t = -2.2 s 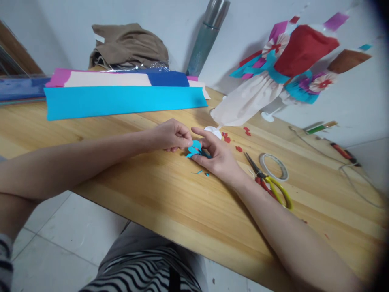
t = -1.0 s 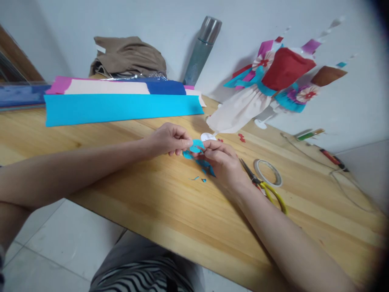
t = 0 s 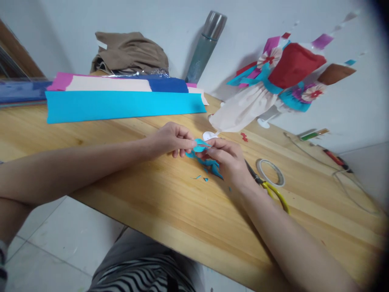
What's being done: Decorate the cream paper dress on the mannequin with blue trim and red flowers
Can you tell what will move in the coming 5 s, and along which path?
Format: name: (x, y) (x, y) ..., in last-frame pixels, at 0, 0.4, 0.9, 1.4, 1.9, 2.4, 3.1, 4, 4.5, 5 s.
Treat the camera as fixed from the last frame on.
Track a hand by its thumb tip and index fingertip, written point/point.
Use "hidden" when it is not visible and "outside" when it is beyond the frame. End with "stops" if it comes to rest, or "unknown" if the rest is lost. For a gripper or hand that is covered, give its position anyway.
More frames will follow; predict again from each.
scissors with red and yellow handles: (263, 183) (263, 183) (263, 183) (263, 183) (263, 183) (263, 183) (263, 183) (263, 183) (273, 187) (257, 200)
left hand: (195, 145)/(190, 149) (198, 146)/(192, 151) (196, 144)/(191, 150) (196, 145)/(191, 150) (196, 143)/(189, 149) (195, 143)/(190, 149) (198, 138)/(189, 151) (196, 150)/(191, 151) (200, 151)/(196, 153) (199, 155)/(193, 159)
right hand: (203, 149)/(200, 151) (202, 142)/(205, 153) (197, 148)/(204, 151) (216, 136)/(206, 147) (205, 141)/(206, 151) (212, 141)/(206, 148) (203, 145)/(205, 151) (260, 163)/(261, 166) (275, 188)/(274, 175) (229, 196)/(236, 184)

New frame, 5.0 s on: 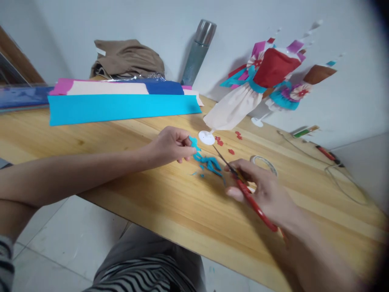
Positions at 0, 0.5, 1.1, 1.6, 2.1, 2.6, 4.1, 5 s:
small blue paper cutout: (194, 143) (195, 145) (197, 147) (198, 149) (198, 151) (197, 148) (198, 152) (200, 154)
scissors with red and yellow handles: (242, 185) (223, 178) (224, 180) (226, 183) (228, 185) (234, 186) (226, 187) (229, 186)
left hand: (194, 152)/(188, 155) (196, 154)/(189, 158) (198, 156)/(192, 158) (201, 160)/(193, 159) (201, 160)/(194, 160) (202, 159)/(196, 158) (201, 162)/(194, 161) (205, 166)/(200, 165)
right hand: (222, 188)/(230, 178) (207, 185)/(211, 175) (209, 185)/(210, 176) (211, 188)/(210, 177) (212, 188)/(212, 180) (216, 191)/(218, 188) (210, 192)/(209, 184) (213, 191)/(216, 187)

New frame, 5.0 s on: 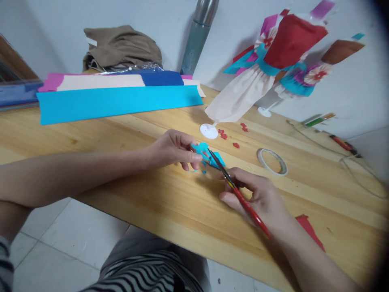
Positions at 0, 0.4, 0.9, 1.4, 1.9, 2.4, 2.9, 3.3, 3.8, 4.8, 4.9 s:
small blue paper cutout: (201, 150) (208, 167) (211, 173) (214, 175) (210, 180) (208, 168) (209, 162) (205, 160) (205, 161) (205, 156) (206, 156)
scissors with red and yellow handles: (234, 187) (251, 169) (246, 171) (245, 168) (239, 169) (251, 188) (245, 190) stops
left hand: (206, 163)/(201, 163) (208, 181)/(201, 178) (205, 184)/(198, 180) (208, 179)/(194, 183) (216, 182)/(191, 188) (208, 169)/(190, 176) (209, 164)/(193, 173) (205, 158)/(190, 168) (207, 158)/(192, 170) (204, 152)/(192, 168) (205, 152)/(192, 168)
right hand: (216, 190)/(219, 185) (220, 172)/(228, 159) (212, 181)/(221, 164) (217, 179)/(221, 163) (212, 179)/(217, 163) (253, 197)/(226, 185) (231, 199)/(219, 188) (236, 208)/(225, 200) stops

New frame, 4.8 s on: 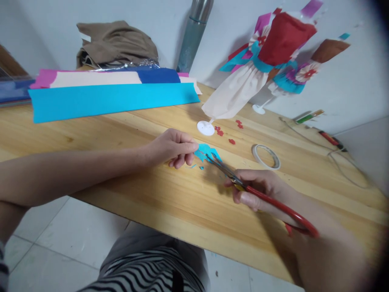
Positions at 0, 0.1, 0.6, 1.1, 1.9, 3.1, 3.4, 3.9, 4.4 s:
left hand: (201, 148)/(189, 163) (202, 148)/(190, 163) (205, 151)/(191, 165) (206, 150)/(192, 164) (204, 149)/(192, 164) (207, 156)/(193, 167) (207, 156)/(193, 167) (203, 154)/(193, 166) (201, 154)/(192, 167)
right hand: (233, 198)/(225, 194) (233, 199)/(224, 194) (228, 194)/(233, 198) (230, 195)/(223, 193) (230, 195)/(226, 195) (228, 200)/(225, 199) (226, 202)/(227, 200) (227, 202)/(233, 200) (228, 202)/(224, 196)

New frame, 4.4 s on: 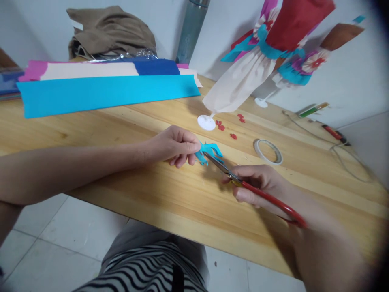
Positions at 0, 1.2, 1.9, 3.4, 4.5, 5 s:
small blue paper cutout: (202, 153) (204, 155) (201, 149) (211, 129) (209, 127) (231, 107)
scissors with red and yellow handles: (239, 182) (240, 184) (243, 182) (283, 181) stops
left hand: (201, 149)/(192, 163) (205, 154)/(193, 164) (201, 145)/(193, 158) (209, 128)/(199, 146) (193, 111)/(199, 124) (201, 104)/(208, 111)
right hand: (229, 198)/(225, 192) (232, 199)/(223, 195) (236, 196)/(229, 193) (203, 137)/(207, 120) (213, 125)/(214, 133) (234, 102)/(237, 112)

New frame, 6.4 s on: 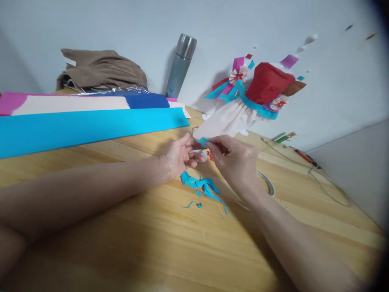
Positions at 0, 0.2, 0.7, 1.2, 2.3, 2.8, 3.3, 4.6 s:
left hand: (190, 132)/(202, 141) (189, 133)/(200, 142) (191, 132)/(202, 141) (196, 131)/(204, 143) (201, 141)/(204, 143) (202, 142)/(202, 143) (203, 140)/(204, 142) (199, 138)/(206, 141)
right hand: (208, 142)/(205, 148) (206, 142)/(202, 149) (208, 140)/(204, 145) (208, 140)/(204, 144) (211, 138)/(211, 141) (205, 149)/(198, 145) (208, 147)/(202, 141) (231, 166)/(225, 167)

